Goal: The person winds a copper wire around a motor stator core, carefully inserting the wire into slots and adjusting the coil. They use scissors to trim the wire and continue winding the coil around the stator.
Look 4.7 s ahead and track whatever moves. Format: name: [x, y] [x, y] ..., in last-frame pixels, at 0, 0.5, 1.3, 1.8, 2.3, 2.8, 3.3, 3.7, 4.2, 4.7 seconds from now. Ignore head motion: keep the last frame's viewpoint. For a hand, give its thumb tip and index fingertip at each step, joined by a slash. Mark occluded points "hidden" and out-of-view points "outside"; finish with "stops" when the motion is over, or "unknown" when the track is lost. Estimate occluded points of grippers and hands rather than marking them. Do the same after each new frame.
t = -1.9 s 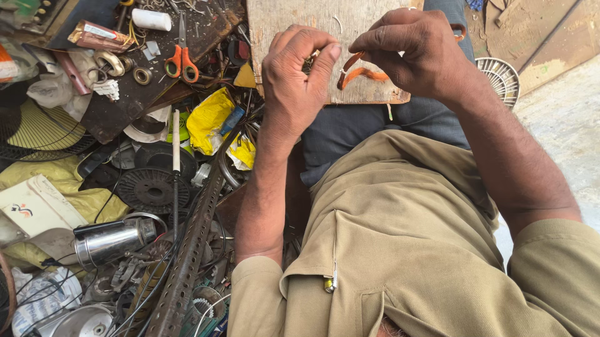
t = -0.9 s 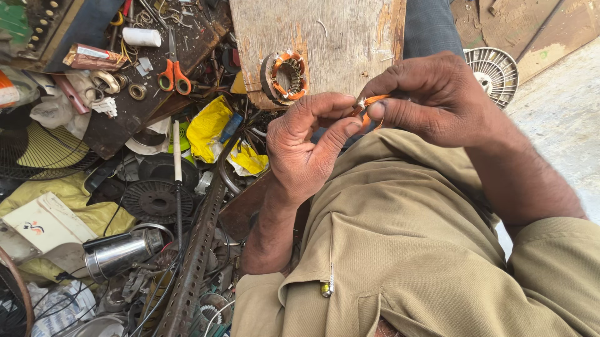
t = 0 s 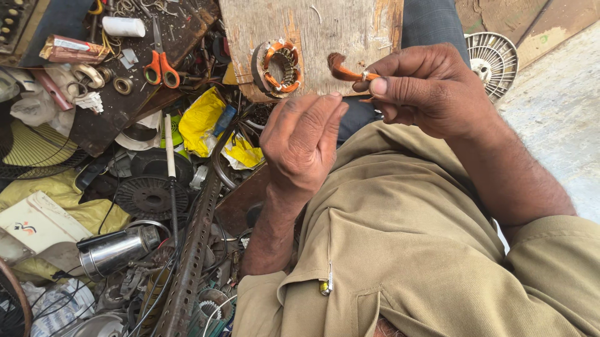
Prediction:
looped copper wire coil: [358, 73] [363, 67] [357, 75] [354, 56] [364, 65] [361, 73] [364, 70] [371, 62] [427, 27] [438, 4]
left hand: [349, 105]/[336, 90] [348, 117]/[344, 100] [321, 81]/[319, 74] [397, 109]/[394, 91] [369, 122]/[364, 105] [313, 87]/[306, 76] [340, 148]/[310, 112] [395, 143]/[377, 127] [379, 141]/[366, 124] [352, 119]/[329, 82]
right hand: [382, 83]/[369, 81] [386, 79]/[371, 79] [373, 94]/[363, 88] [386, 72]/[371, 92] [389, 72]/[372, 87] [394, 79]/[378, 98] [395, 76]/[376, 95] [399, 76]/[380, 88] [461, 50]/[450, 51] [436, 66]/[435, 56]

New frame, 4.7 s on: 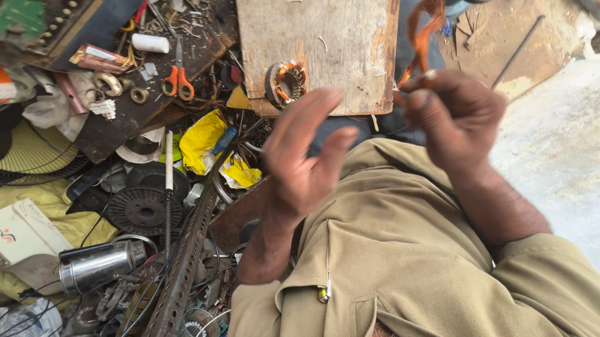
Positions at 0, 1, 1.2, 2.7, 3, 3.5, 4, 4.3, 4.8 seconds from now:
looped copper wire coil: [420, 51] [369, 113] [353, 111] [385, 141] [414, 108] [398, 118] [382, 107] [373, 101] [370, 88]
left hand: [353, 133]/[335, 101] [317, 131]/[325, 112] [271, 122]/[282, 102] [355, 116]/[352, 88] [335, 120]/[333, 94] [334, 114]/[331, 89] [315, 138]/[303, 103] [286, 137]/[272, 112] [223, 130]/[219, 120]
right hand: [420, 98]/[418, 91] [376, 86]/[374, 79] [433, 92]/[426, 98] [385, 133]/[382, 107] [362, 126]/[356, 107] [360, 152]/[360, 142] [357, 139]/[359, 127] [348, 132]/[354, 122] [337, 117]/[346, 110]

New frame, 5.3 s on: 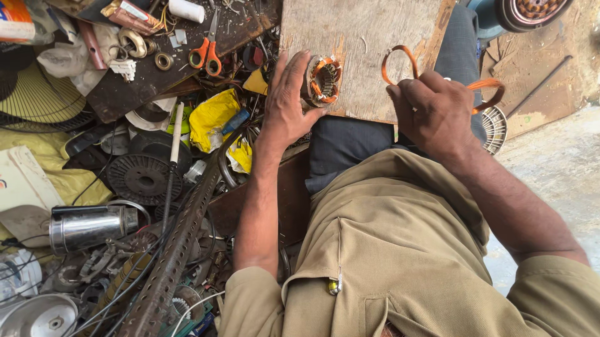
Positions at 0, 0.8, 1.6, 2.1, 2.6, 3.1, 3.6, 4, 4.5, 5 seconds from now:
motor stator core with copper windings: [322, 81] [346, 79] [353, 78] [355, 60] [353, 67] [352, 64] [354, 65] [359, 71] [368, 80] [350, 77]
looped copper wire coil: [441, 82] [482, 82] [486, 86] [484, 93] [474, 89] [473, 89] [445, 90] [446, 84] [451, 72] [440, 60]
left hand: [324, 115]/[302, 53] [344, 111]/[337, 53] [332, 86]/[338, 67] [356, 67]/[329, 75] [352, 71]/[336, 70] [346, 55]/[343, 72] [344, 60]/[348, 73] [346, 67]/[346, 68] [357, 82]/[359, 70] [322, 59]/[326, 56]
right hand: [390, 90]/[400, 93] [445, 88]/[451, 92] [447, 92]/[455, 96] [432, 94]/[438, 99] [424, 84]/[429, 93] [419, 62]/[420, 76] [375, 91]/[382, 91] [371, 99]/[381, 96] [380, 103]/[379, 95] [367, 98]/[374, 91]

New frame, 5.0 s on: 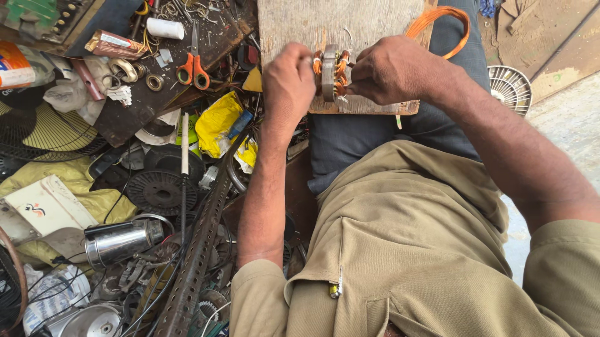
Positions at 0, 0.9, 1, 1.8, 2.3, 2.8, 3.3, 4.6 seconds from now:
looped copper wire coil: [427, 39] [429, 46] [431, 47] [430, 50] [433, 52] [430, 49] [446, 58] [524, 29]
left hand: [303, 56]/[307, 52] [324, 76]/[336, 65] [321, 77]/[334, 64] [325, 75]/[335, 70] [312, 65]/[310, 63] [334, 110]/[330, 55] [334, 110]/[324, 46] [351, 104]/[355, 64]
right hand: [354, 91]/[361, 82] [359, 93]/[352, 88] [357, 94]/[350, 87] [363, 96]/[351, 85] [362, 94]/[356, 86] [364, 91]/[356, 82] [391, 89]/[391, 81] [535, 11]/[530, 15]

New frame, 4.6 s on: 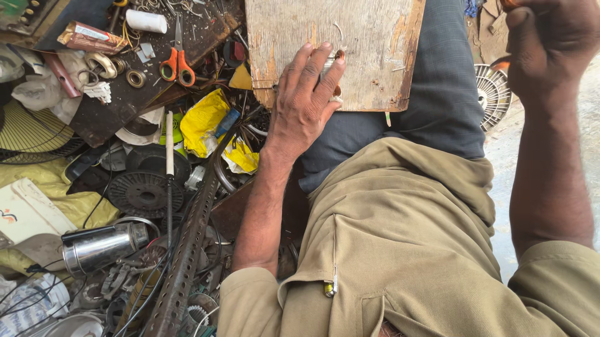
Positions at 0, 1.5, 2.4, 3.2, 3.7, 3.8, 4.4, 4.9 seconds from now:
looped copper wire coil: [506, 33] [459, 75] [431, 93] [433, 90] [438, 83] stops
left hand: [339, 106]/[342, 66] [381, 134]/[371, 91] [371, 136]/[369, 111] [371, 133]/[370, 105] [377, 136]/[380, 110] [374, 133]/[378, 109] [373, 129]/[379, 120] [370, 129]/[379, 121]
right hand: [517, 15]/[512, 19] [400, 122]/[391, 116] [405, 136]/[407, 110] [398, 132]/[395, 120] [386, 118]/[389, 108] [392, 123]/[389, 110] [400, 120]/[392, 109] [394, 123]/[390, 114]

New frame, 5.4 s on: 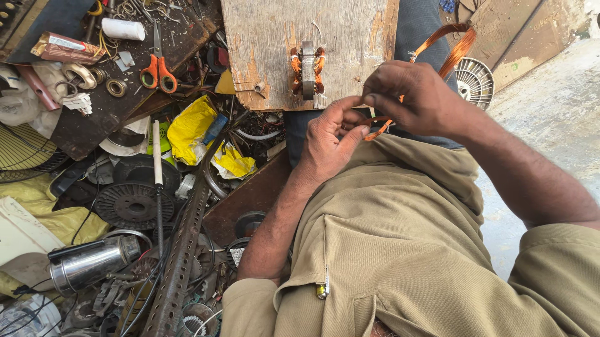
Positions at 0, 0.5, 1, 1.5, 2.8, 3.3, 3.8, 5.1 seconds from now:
looped copper wire coil: [420, 75] [421, 74] [421, 73] [428, 70] [415, 98] [426, 112] [411, 116] [416, 108]
left hand: [364, 127]/[361, 100] [360, 122]/[358, 112] [363, 122]/[361, 102] [340, 120]/[343, 113] [360, 137]/[360, 125] [378, 154]/[377, 157] [371, 153]/[371, 156] [347, 149]/[346, 146]
right hand: [368, 102]/[369, 95] [370, 130]/[372, 101] [372, 127]/[374, 111] [390, 112]/[399, 105] [448, 75]/[451, 67] [454, 70]/[458, 54] [438, 76]/[433, 65] [368, 145]/[368, 139]

